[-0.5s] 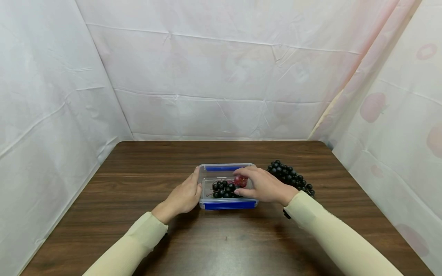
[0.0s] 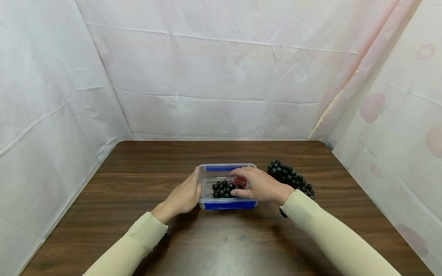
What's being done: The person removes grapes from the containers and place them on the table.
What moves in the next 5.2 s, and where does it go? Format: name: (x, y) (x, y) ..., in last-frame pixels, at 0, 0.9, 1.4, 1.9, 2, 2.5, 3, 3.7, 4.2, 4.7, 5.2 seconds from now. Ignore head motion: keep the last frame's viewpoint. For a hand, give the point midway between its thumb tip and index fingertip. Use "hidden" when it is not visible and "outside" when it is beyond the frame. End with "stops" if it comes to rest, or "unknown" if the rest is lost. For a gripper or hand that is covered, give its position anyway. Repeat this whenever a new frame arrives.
bunch of black grapes: (227, 189) (227, 189) (227, 189) (225, 186) (225, 186) (225, 186) (225, 186) (227, 182) (230, 178) (233, 175) hidden
right hand: (229, 186) (224, 187) (222, 190) (221, 189) (220, 188) (220, 188) (221, 186) (223, 181) (225, 176) (228, 171) unknown

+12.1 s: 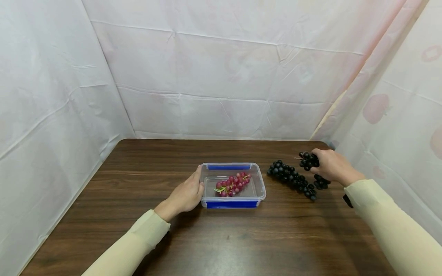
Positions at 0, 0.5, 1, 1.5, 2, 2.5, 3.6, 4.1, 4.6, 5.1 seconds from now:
bunch of black grapes: (313, 166) (315, 169) (315, 170) (316, 173) stops
right hand: (311, 162) (312, 164) (316, 167) (317, 170) (314, 174) (314, 174) (313, 168) (307, 165) (300, 166) (295, 167)

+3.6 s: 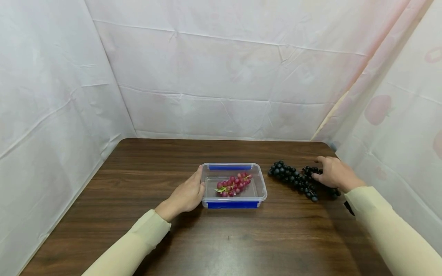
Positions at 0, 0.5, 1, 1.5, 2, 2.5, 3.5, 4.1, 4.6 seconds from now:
right hand: (314, 169) (308, 166) (302, 166) (296, 168) (291, 168) (287, 169) (276, 170) (271, 171) (266, 172)

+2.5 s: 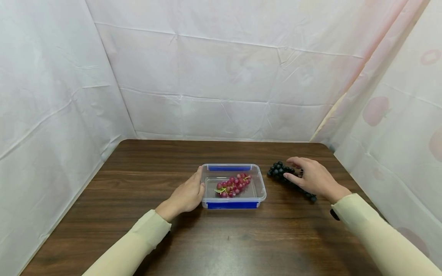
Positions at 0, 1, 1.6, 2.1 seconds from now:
right hand: (286, 169) (275, 171) (270, 171) (266, 173)

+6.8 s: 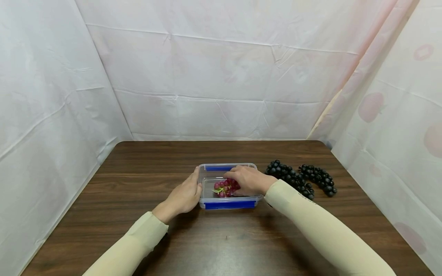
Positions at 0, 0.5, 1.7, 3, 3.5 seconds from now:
bunch of red grapes: (229, 187) (228, 188) (228, 185) (231, 176) (234, 173)
right hand: (227, 187) (227, 191) (226, 186) (231, 178) (234, 176)

